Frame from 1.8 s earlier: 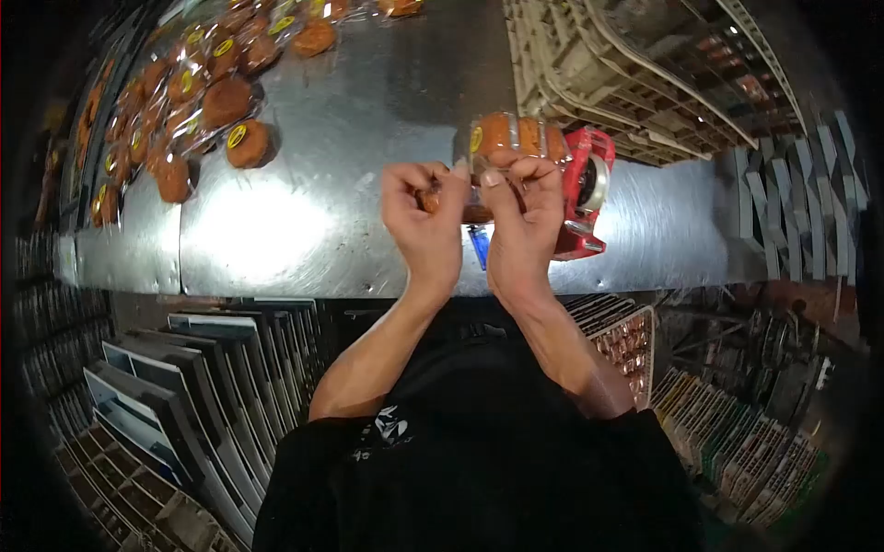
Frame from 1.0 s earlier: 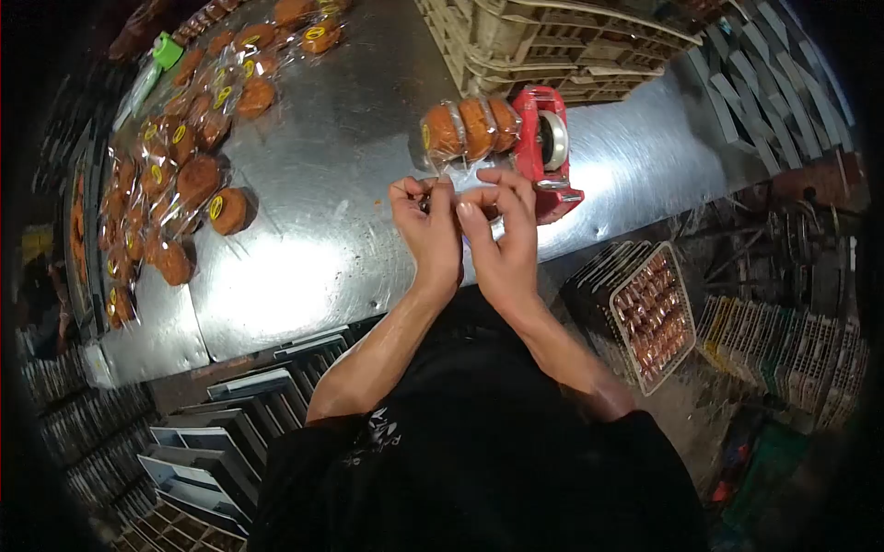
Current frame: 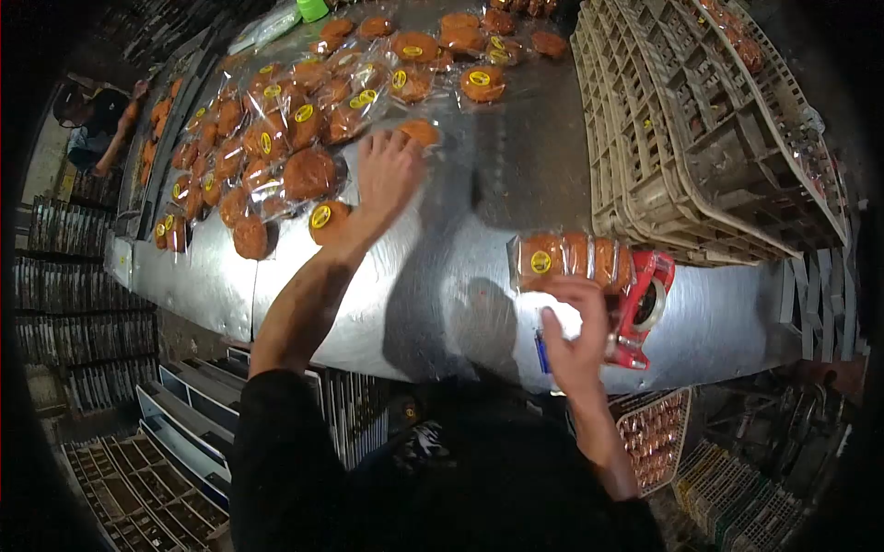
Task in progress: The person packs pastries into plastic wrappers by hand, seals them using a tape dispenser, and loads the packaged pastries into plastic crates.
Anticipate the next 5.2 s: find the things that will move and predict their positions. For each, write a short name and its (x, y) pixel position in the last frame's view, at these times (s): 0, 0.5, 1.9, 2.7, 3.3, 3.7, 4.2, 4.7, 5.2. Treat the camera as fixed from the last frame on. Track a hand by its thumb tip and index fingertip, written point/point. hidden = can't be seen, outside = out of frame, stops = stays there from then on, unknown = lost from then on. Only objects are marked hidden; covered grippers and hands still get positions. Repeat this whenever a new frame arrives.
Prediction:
wrapped round pastry: (414, 135) (513, 325) (512, 380) (571, 356) (525, 350) (507, 360) (507, 282) (521, 256) (521, 256)
wrapped round pastry: (309, 174) (309, 174) (309, 174) (309, 174) (309, 174) (309, 174) (309, 174) (317, 169) (513, 307)
left hand: (418, 156)/(414, 148) (461, 292)/(460, 267) (517, 373)/(476, 312) (583, 333)/(563, 332) (521, 321)/(493, 323) (516, 318)/(497, 308) (502, 296)/(498, 261) (342, 169)/(282, 146) (466, 319)/(460, 247)
right hand: (541, 314)/(559, 286) (534, 370)/(547, 318) (527, 376)/(528, 370) (658, 338)/(654, 345) (541, 346)/(541, 335) (503, 351)/(528, 314) (544, 335)/(569, 269) (553, 321)/(574, 280) (538, 295)/(528, 270)

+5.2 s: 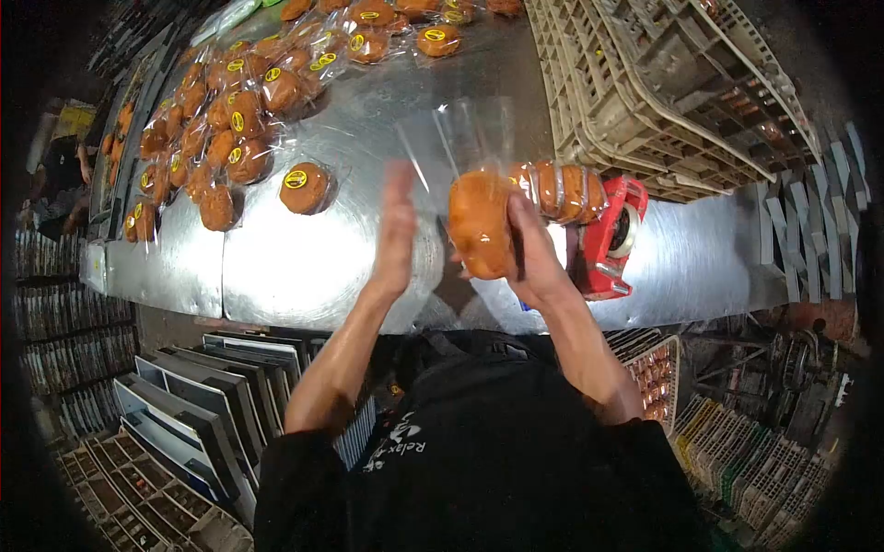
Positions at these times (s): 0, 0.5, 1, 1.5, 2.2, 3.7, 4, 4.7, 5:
wrapped round pastry: (481, 221) (551, 297) (531, 332) (474, 314) (577, 282) (462, 184) stops
wrapped round pastry: hidden hidden hidden hidden hidden (321, 98) (455, 222) (529, 325) (503, 324)
left hand: (430, 226)/(421, 168) (488, 222)/(506, 217) (541, 310)/(518, 259) (465, 289)/(458, 271) (580, 253)/(555, 245) (318, 110)/(317, 101) (380, 176)/(423, 167) (485, 237)/(498, 251) (508, 295)/(504, 267)
right hand: (504, 199)/(492, 184) (583, 268)/(586, 248) (624, 292)/(603, 286) (493, 305)/(485, 282) (626, 267)/(633, 265) (437, 220)/(453, 164) (483, 220)/(508, 180) (604, 292)/(600, 285) (571, 284)/(566, 277)

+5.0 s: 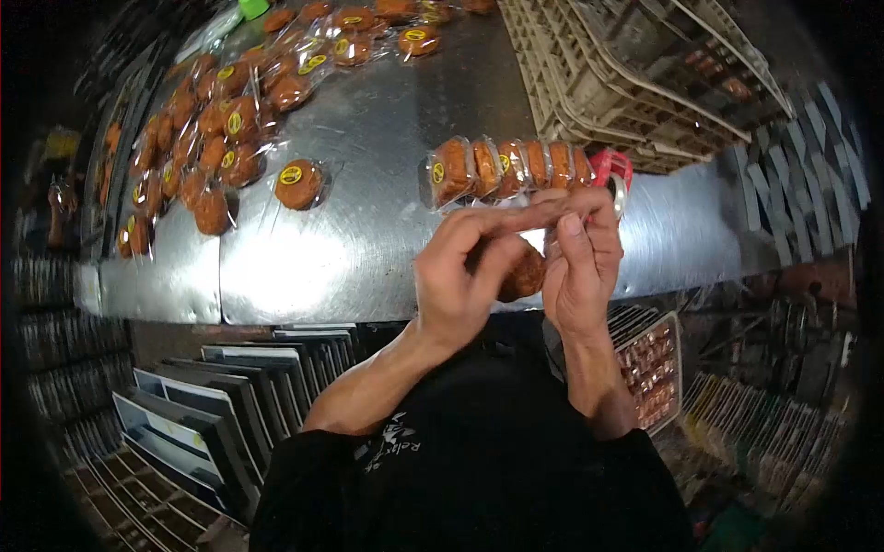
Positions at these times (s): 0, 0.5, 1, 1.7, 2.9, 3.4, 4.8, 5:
wrapped round pastry: (511, 268) (494, 258) (555, 243) (514, 256) hidden hidden (431, 167) (431, 167)
wrapped round pastry: hidden hidden hidden hidden (434, 128) (530, 202) (510, 222) (465, 248)
left hand: (512, 241)/(505, 217) (477, 211)/(459, 174) (548, 193)/(520, 186) (512, 217)/(489, 211) (337, 108)/(361, 113) (508, 192)/(493, 127) (468, 177)/(471, 180) (444, 204)/(436, 192)
right hand: (570, 217)/(564, 214) (492, 227)/(496, 197) (612, 204)/(627, 189) (528, 237)/(537, 221) (399, 154)/(448, 95) (548, 208)/(558, 156) (506, 191)/(519, 137) (469, 214)/(460, 176)

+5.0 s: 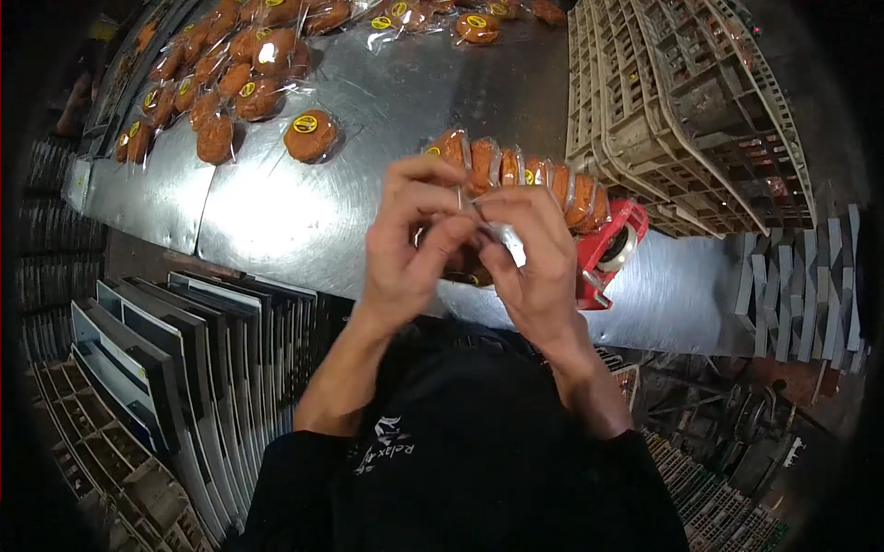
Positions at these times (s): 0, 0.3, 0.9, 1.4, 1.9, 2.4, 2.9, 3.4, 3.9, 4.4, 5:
wrapped round pastry: (467, 259) (478, 284) (522, 283) (525, 264) (431, 161) (419, 159) stops
wrapped round pastry: (280, 52) (280, 52) (280, 52) (280, 52) (280, 52) (274, 48) (468, 184) (542, 318) (537, 316) (481, 279) (528, 256)
left hand: (462, 211)/(457, 195) (489, 246)/(473, 193) (547, 245)/(526, 224) (534, 226)/(511, 213) (431, 136)/(416, 128) (301, 41)/(263, 20) (423, 116)/(443, 129) (538, 224)/(547, 242) (554, 294)/(552, 277) (473, 244)/(471, 222) (548, 219)/(524, 212)
right hand: (484, 229)/(489, 187) (509, 247)/(511, 234) (610, 277)/(602, 287) (536, 255)/(550, 243) (505, 157)/(515, 138) (526, 157)/(545, 143) (489, 192)/(505, 159) (650, 310)/(641, 306) (620, 313)/(615, 293) (491, 253)/(493, 232) (606, 281)/(612, 278)

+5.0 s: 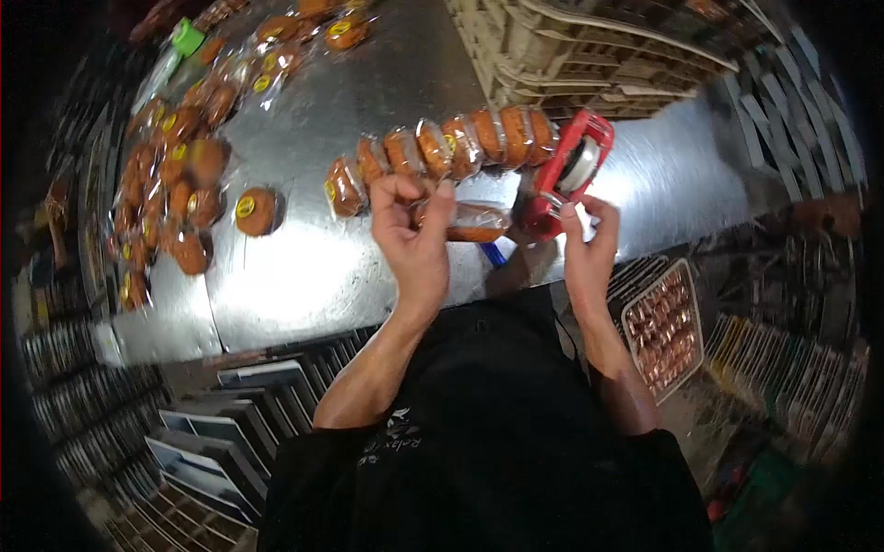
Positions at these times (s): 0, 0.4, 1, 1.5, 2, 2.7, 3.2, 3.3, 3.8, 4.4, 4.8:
wrapped round pastry: (470, 222) (465, 225) (345, 237) (325, 204) (312, 237) stops
wrapped round pastry: (206, 160) (206, 160) (206, 160) (206, 160) (235, 126) (423, 265) (461, 264) (464, 281) (393, 256) (417, 244) (473, 216)
left hand: (444, 186)/(416, 194) (442, 188)/(419, 194) (302, 223)/(275, 234) (299, 210)/(299, 191) (239, 115)/(209, 129) (367, 207)/(383, 201) (348, 214)/(391, 209) (372, 198)/(410, 206) (349, 223)/(351, 214) (401, 227)/(376, 199) (436, 171)/(406, 186)
right hand: (567, 206)/(577, 198) (548, 242)/(541, 250) (309, 247)/(305, 222) (316, 181)/(335, 144) (351, 183)/(365, 125) (480, 144)/(469, 154) (485, 270)/(521, 227) (544, 254)/(551, 250) (365, 238)/(382, 199) (415, 211)/(414, 210) (572, 201)/(591, 188)

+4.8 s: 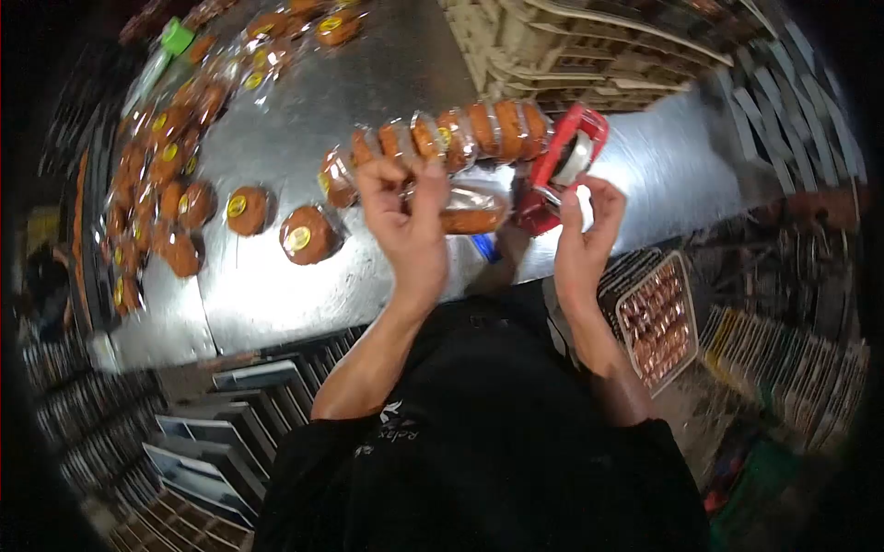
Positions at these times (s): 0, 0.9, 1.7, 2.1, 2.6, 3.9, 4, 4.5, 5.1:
wrapped round pastry: (427, 139) (427, 139) (427, 139) (427, 139) (427, 139) (427, 139) (427, 139) (276, 131) hidden
wrapped round pastry: (308, 235) (308, 235) (282, 221) (342, 193) hidden hidden hidden hidden hidden
wrapped round pastry: (470, 210) (363, 248) (303, 203) (355, 174) hidden hidden hidden hidden hidden
row of three wrapped pastries: (508, 130) (508, 130) (508, 130) (508, 130) (508, 130) (508, 130) (508, 130) (347, 102) hidden
left hand: (432, 165)/(401, 180) (321, 214)/(293, 209) (243, 226)/(255, 212) (350, 223)/(323, 155) unknown
right hand: (568, 194)/(587, 181) (375, 232)/(375, 213) (308, 214)/(273, 167) (378, 172)/(342, 146) unknown

